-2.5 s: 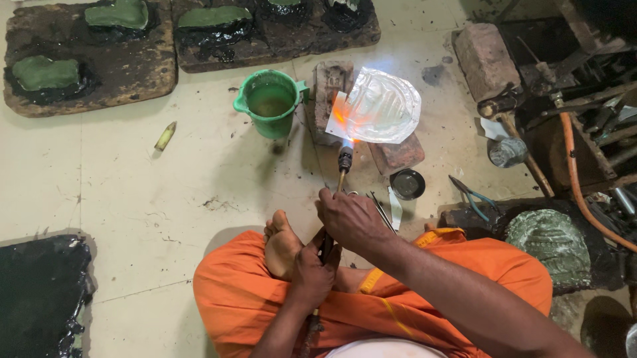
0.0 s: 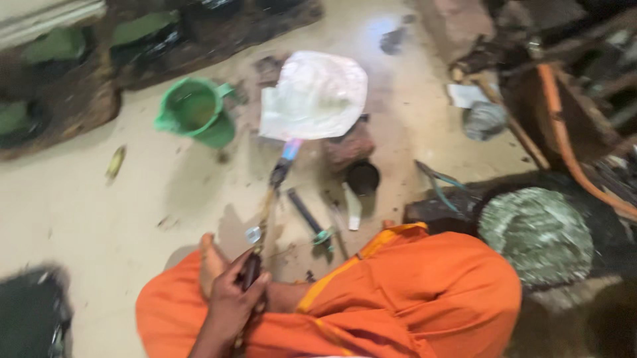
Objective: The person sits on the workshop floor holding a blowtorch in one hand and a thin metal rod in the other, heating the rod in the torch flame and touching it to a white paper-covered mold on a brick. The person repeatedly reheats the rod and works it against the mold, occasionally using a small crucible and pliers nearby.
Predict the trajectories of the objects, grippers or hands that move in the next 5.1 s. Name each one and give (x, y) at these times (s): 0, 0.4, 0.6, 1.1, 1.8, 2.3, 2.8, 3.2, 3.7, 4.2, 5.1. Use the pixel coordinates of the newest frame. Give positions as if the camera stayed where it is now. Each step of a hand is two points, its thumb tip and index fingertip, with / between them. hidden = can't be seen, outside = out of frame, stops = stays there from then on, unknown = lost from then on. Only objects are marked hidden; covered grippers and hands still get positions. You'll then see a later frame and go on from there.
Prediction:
brass blowtorch: (262, 221) (253, 217) stops
thin metal rod: hidden hidden (417, 170) (320, 199) (309, 192) (325, 228) (321, 228) (359, 211) (333, 202) stops
left hand: (266, 278)/(258, 253) (261, 269)/(260, 246) (257, 268)/(255, 247) stops

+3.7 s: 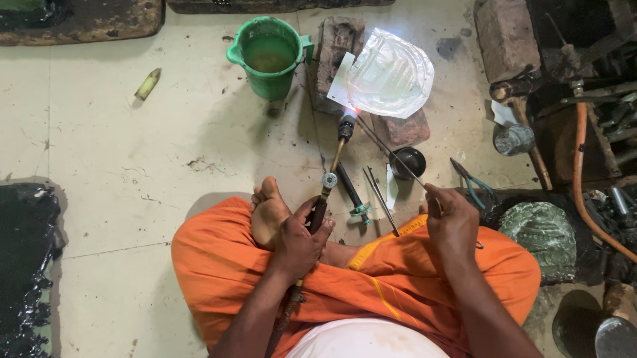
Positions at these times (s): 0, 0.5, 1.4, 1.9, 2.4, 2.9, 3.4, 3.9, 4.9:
thin metal rod: (412, 175) (402, 170) (405, 171) (405, 171) (405, 171) (407, 171) (406, 172) (405, 173) (427, 176)
right hand: (430, 199)/(427, 185) (417, 190)/(415, 178) (419, 191)/(416, 177) (419, 192)/(416, 178) (419, 191)/(416, 178) (419, 190)/(418, 176) (419, 190)/(416, 177) (417, 191)/(415, 178) (441, 202)/(443, 194)

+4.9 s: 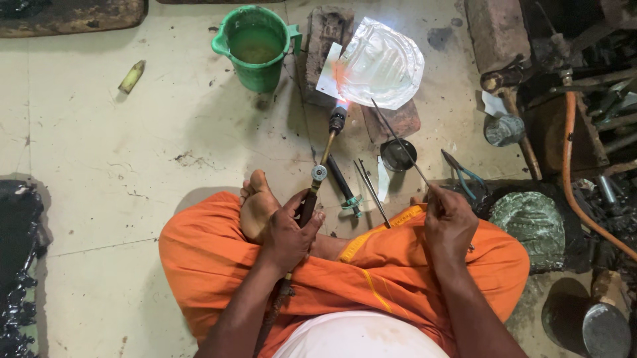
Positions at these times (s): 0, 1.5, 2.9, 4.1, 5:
thin metal rod: (416, 167) (398, 141) stops
right hand: (431, 193)/(433, 184) (426, 163)/(421, 155) stops

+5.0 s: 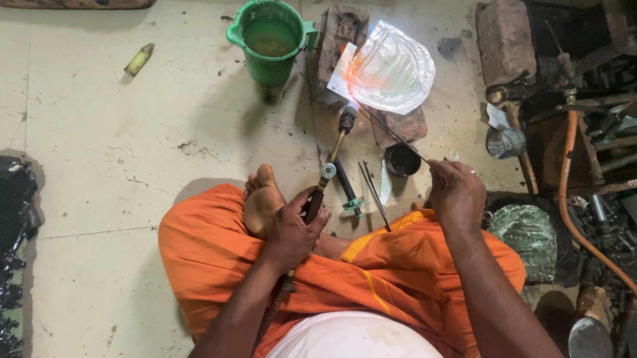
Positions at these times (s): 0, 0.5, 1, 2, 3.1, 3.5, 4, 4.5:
right hand: (433, 169)/(431, 161) (436, 169)/(432, 161) (434, 168)/(430, 160) (434, 168)/(431, 161) (437, 167)/(433, 160) (437, 167)/(432, 160) (443, 164)/(444, 156) (445, 164)/(445, 156)

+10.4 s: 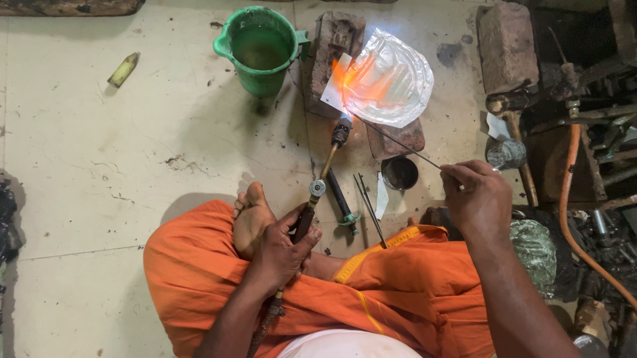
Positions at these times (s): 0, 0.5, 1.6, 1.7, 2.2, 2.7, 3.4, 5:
brass blowtorch: (320, 180) (320, 180) (315, 195) (314, 195) (315, 192) (315, 192) (306, 191) (290, 178)
thin metal rod: (419, 155) (418, 153) (421, 154) (420, 154) (415, 152) (414, 150) (433, 181) (361, 235)
left hand: (320, 231)/(314, 207) (319, 232)/(314, 207) (315, 247)/(315, 236) (314, 247)/(314, 232) (315, 245)/(313, 219) (314, 245)/(313, 217) (311, 245)/(310, 241) (297, 232)/(296, 221)
right hand: (446, 173)/(444, 167) (446, 171)/(444, 165) (451, 173)/(448, 167) (450, 172)/(446, 166) (445, 171)/(443, 165) (445, 168)/(442, 162) (456, 201)/(453, 195) (445, 187)/(451, 174)

